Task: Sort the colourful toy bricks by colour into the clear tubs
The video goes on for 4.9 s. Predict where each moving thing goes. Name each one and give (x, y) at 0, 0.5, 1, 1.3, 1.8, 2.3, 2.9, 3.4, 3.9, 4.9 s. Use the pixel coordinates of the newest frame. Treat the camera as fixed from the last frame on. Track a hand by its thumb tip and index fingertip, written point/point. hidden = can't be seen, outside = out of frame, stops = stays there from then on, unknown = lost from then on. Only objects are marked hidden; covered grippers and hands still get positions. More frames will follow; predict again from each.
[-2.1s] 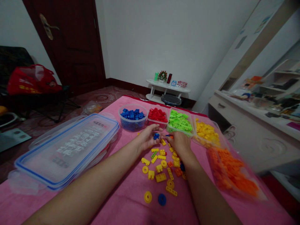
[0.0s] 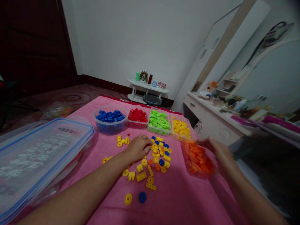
handful of blue bricks: hidden hidden hidden hidden (151, 136) (141, 133) hidden hidden hidden (137, 129)
left hand: (151, 147)/(153, 146) (153, 147)/(149, 152) (150, 144)/(152, 146) (148, 141)/(152, 139) (145, 139)/(151, 134) (140, 124)/(147, 127) (129, 132)/(128, 134) (133, 137)/(130, 140) (139, 135)/(137, 138) (136, 119)/(143, 121)
right hand: (207, 137)/(200, 142) (169, 146)/(167, 142) (165, 144)/(163, 142) (163, 140)/(162, 139) (151, 137)/(149, 135) (148, 129)/(147, 124) (157, 137)/(155, 136) (158, 138)/(155, 136) (154, 140)/(152, 139) (150, 127)/(143, 130)

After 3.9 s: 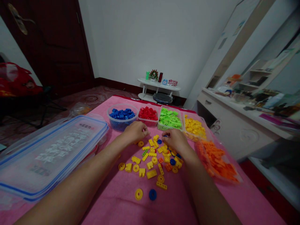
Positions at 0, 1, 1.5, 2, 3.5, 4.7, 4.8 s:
handful of blue bricks: hidden (147, 126) (115, 104) hidden hidden hidden hidden
small bunch of yellow bricks: hidden hidden hidden hidden (167, 131) (196, 124) (196, 126)
left hand: (148, 133)/(147, 136) (145, 116)/(153, 119) (118, 97)/(119, 96) (145, 114)/(147, 115) (154, 137)/(154, 137) (162, 135)/(163, 136) (161, 136)/(163, 136)
right hand: (164, 139)/(162, 138) (160, 125)/(152, 128) (172, 124)/(162, 123) (150, 148)/(145, 147) (161, 133)/(161, 131) (213, 99)/(200, 106) (212, 100)/(199, 106)

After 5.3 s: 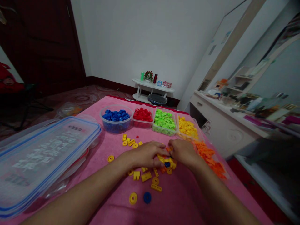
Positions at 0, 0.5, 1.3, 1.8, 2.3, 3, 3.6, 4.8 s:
flat blue strip brick: (168, 154) (168, 154) (168, 154) (168, 154) (168, 154) (168, 154) (157, 146) (143, 130)
round blue brick: (173, 157) (173, 157) (173, 157) (173, 157) (172, 159) (175, 163) hidden (147, 128)
left hand: (163, 165)/(171, 157) (161, 157)/(158, 157) (159, 157)/(159, 157) (149, 145)/(152, 142) (164, 167)/(169, 168) (153, 195)/(156, 204) (154, 147)/(155, 145) (149, 121)/(149, 122)
right hand: (171, 148)/(169, 146) (182, 125)/(181, 125) (183, 121)/(184, 128) (164, 151)/(162, 141) (165, 144)/(163, 145) (170, 168)/(166, 160) (170, 169)/(169, 167) (165, 139)/(163, 138)

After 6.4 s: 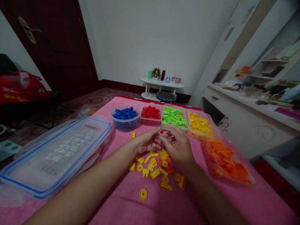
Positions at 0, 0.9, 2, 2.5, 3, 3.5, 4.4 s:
left hand: (162, 130)/(164, 140) (158, 162)/(161, 161) (161, 128)/(169, 137) (162, 102)/(161, 101) (161, 141)/(162, 142) (162, 131)/(171, 141) (170, 139)/(174, 138)
right hand: (164, 136)/(161, 131) (166, 163)/(165, 164) (169, 135)/(167, 131) (172, 135)/(168, 134) (156, 161)/(153, 161) (167, 138)/(164, 134) (175, 143)/(170, 141)

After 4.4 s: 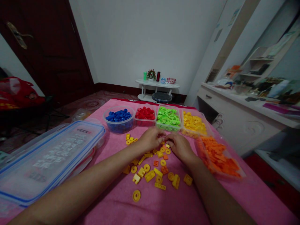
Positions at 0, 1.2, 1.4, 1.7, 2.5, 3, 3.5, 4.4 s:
handful of yellow bricks: hidden (150, 148) (155, 146) (159, 145) (171, 141) (194, 121) hidden hidden
handful of yellow bricks: hidden hidden hidden hidden hidden (179, 180) (174, 180) (157, 146)
left hand: (163, 139)/(167, 137) (142, 145)/(143, 144) (148, 143)/(149, 141) (153, 139)/(152, 138) (165, 139)/(169, 130) (165, 158)/(169, 148) unknown
right hand: (168, 142)/(164, 141) (150, 157)/(149, 144) (157, 153)/(156, 143) (163, 134)/(163, 132) (172, 130)/(167, 130) unknown

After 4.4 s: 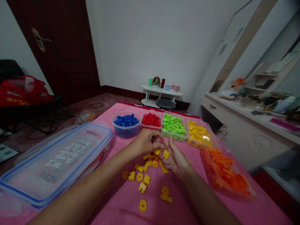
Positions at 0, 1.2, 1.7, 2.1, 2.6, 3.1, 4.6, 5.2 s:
handful of yellow bricks: (165, 155) (165, 145) (180, 141) (200, 130) hidden hidden hidden hidden
small square orange brick: hidden hidden (157, 136) (155, 135) (155, 135) (155, 135) (172, 156) hidden
few small orange bricks: hidden hidden (172, 163) (172, 163) (172, 163) hidden (171, 156) (241, 181)
left hand: (164, 146)/(164, 143) (164, 135)/(167, 130) (164, 138)/(169, 137) (147, 151)/(148, 144) (144, 132)/(145, 132) (153, 144)/(156, 146) (172, 148)/(180, 145) (162, 143)/(165, 137)
right hand: (168, 136)/(159, 145) (167, 139)/(164, 139) (180, 135)/(181, 136) (202, 114)/(203, 117) (105, 221)/(103, 191) (163, 148)/(161, 151) (172, 142)/(170, 144) (236, 145)/(224, 154)

